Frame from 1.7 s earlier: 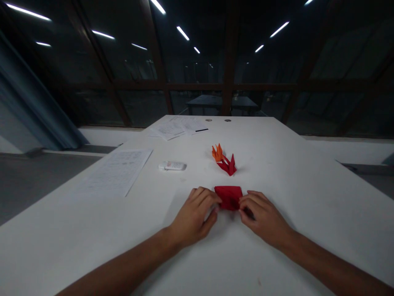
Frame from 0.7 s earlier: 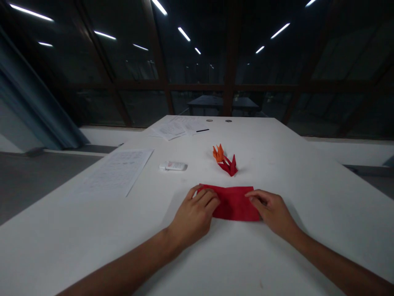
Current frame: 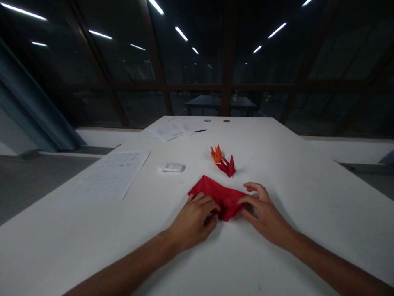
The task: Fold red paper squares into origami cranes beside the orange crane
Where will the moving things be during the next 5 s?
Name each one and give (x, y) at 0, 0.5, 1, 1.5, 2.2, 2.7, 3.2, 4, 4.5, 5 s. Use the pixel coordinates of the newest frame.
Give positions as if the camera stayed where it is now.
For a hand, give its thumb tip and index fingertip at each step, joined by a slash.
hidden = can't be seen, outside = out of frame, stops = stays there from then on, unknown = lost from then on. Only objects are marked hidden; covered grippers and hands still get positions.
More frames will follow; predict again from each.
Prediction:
red origami paper sheet: (220, 197) (222, 200) (222, 200) (220, 203) (224, 193) (224, 209) (231, 210) (229, 211) (229, 199) (232, 209)
left hand: (215, 217)/(221, 215) (216, 214)/(222, 196) (217, 218)/(227, 216) (223, 227)/(229, 217) (208, 193)/(207, 190) (212, 211)/(214, 215) (222, 223)/(227, 197) (224, 224)/(230, 217) (230, 209)/(228, 204) (229, 210)/(228, 208)
right hand: (247, 210)/(238, 204) (243, 209)/(235, 196) (241, 216)/(228, 209) (241, 214)/(231, 196) (251, 206)/(242, 198) (240, 223)/(229, 223) (243, 213)/(233, 196) (241, 212)/(238, 208) (237, 222)/(232, 213) (237, 218)/(236, 206)

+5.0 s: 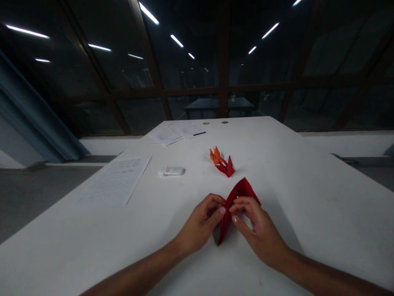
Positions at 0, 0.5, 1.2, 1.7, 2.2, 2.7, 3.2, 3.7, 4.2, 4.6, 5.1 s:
red origami paper sheet: (229, 207) (224, 192) (222, 196) (224, 223) (232, 233) (231, 224) (232, 217) (227, 214) (231, 219) (231, 224) (227, 214)
left hand: (226, 208)/(226, 206) (218, 203)/(219, 198) (217, 205)/(218, 196) (223, 212)/(224, 199) (224, 220)/(221, 198) (218, 215)/(221, 202) (219, 210)/(215, 192) (218, 213)/(218, 197) (215, 214)/(225, 215) (223, 223)/(231, 219) (219, 219)/(221, 210)
right hand: (235, 216)/(234, 204) (236, 229)/(227, 213) (235, 246)/(220, 232) (227, 225)/(230, 189) (236, 214)/(228, 213) (240, 208)/(246, 210) (245, 202)/(247, 201) (247, 212)/(241, 219) (238, 204)/(239, 194) (241, 216)/(228, 205) (239, 211)/(236, 202)

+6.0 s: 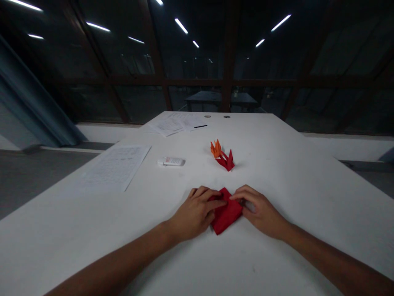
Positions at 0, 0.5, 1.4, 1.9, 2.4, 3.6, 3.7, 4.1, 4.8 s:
red origami paper sheet: (226, 211) (224, 218) (223, 215) (222, 210) (222, 206) (226, 206) (226, 206) (226, 206) (227, 203)
left hand: (211, 212)/(229, 205) (213, 219)/(227, 212) (210, 226)/(224, 208) (213, 214)/(223, 206) (226, 232)/(219, 217) (223, 218)/(224, 219) (222, 215)/(223, 215) (221, 217)/(222, 218) (221, 219)/(222, 217)
right hand: (243, 207)/(230, 202) (234, 211)/(226, 210) (226, 235)/(221, 213) (242, 208)/(238, 209) (238, 211)/(229, 209) (235, 211)/(232, 210) (235, 210)/(234, 211) (237, 207)/(235, 208) (236, 203)/(233, 203)

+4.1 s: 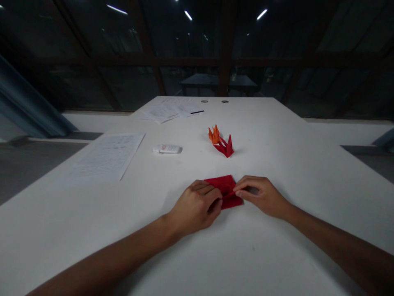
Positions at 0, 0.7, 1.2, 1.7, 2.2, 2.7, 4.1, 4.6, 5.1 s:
left hand: (220, 203)/(221, 204) (220, 204)/(221, 203) (222, 200)/(223, 203) (221, 199)/(227, 200) (220, 200)/(227, 201) (212, 204)/(232, 185) (219, 204)/(221, 199) (217, 198)/(219, 201) (223, 201)/(221, 203)
right hand: (236, 192)/(234, 194) (235, 189)/(232, 189) (236, 185)/(233, 176) (233, 188)/(232, 191) (232, 195)/(230, 195) (230, 197)/(230, 197) (239, 187)/(237, 188) (236, 188)/(233, 189) (235, 186)/(233, 183)

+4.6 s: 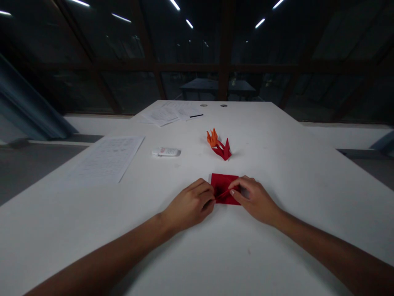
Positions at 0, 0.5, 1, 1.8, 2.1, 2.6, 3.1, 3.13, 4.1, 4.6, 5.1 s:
red origami paper sheet: (225, 189) (227, 192) (227, 193) (223, 188) (221, 193) (221, 192) (216, 198) (216, 198) (218, 206) (216, 207) (215, 205)
left hand: (214, 201)/(216, 204) (220, 203)/(218, 206) (220, 202)/(226, 199) (218, 200)/(222, 192) (200, 189)/(215, 183) (213, 195)/(214, 196) (212, 193)/(214, 185) (212, 193)/(214, 184) (210, 200)/(218, 193) (212, 198)/(214, 199) (209, 195)/(204, 197)
right hand: (233, 191)/(230, 192) (232, 189)/(230, 186) (233, 191)/(229, 190) (227, 207)/(220, 200) (227, 209)/(226, 205) (227, 208)/(230, 207) (225, 212)/(218, 210) (225, 212)/(218, 210) (224, 214)/(215, 190) (223, 217)/(214, 200) (224, 215)/(215, 200)

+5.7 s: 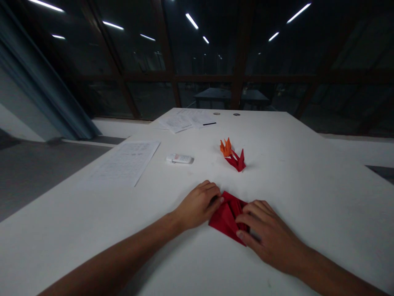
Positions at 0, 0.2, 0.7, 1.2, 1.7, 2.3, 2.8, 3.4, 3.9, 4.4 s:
red origami paper sheet: (229, 217) (231, 216) (238, 220) (240, 220) (244, 224) (240, 209) (238, 208) (236, 206) (232, 205) (230, 208)
left hand: (223, 199)/(219, 204) (221, 200)/(226, 191) (235, 231)/(229, 208) (243, 244)/(239, 205) (238, 223)/(242, 212) (226, 202)/(224, 197) (224, 200)/(220, 183) (224, 188)/(223, 181) (221, 182)/(222, 186) (223, 178)/(222, 185)
right hand: (239, 233)/(236, 228) (246, 220)/(243, 224) (247, 210)/(243, 195) (247, 207)/(248, 197) (246, 208)/(245, 195) (252, 199)/(250, 185) (248, 202)/(246, 197) (249, 215)/(248, 185) (245, 216)/(237, 200) (239, 227)/(233, 209)

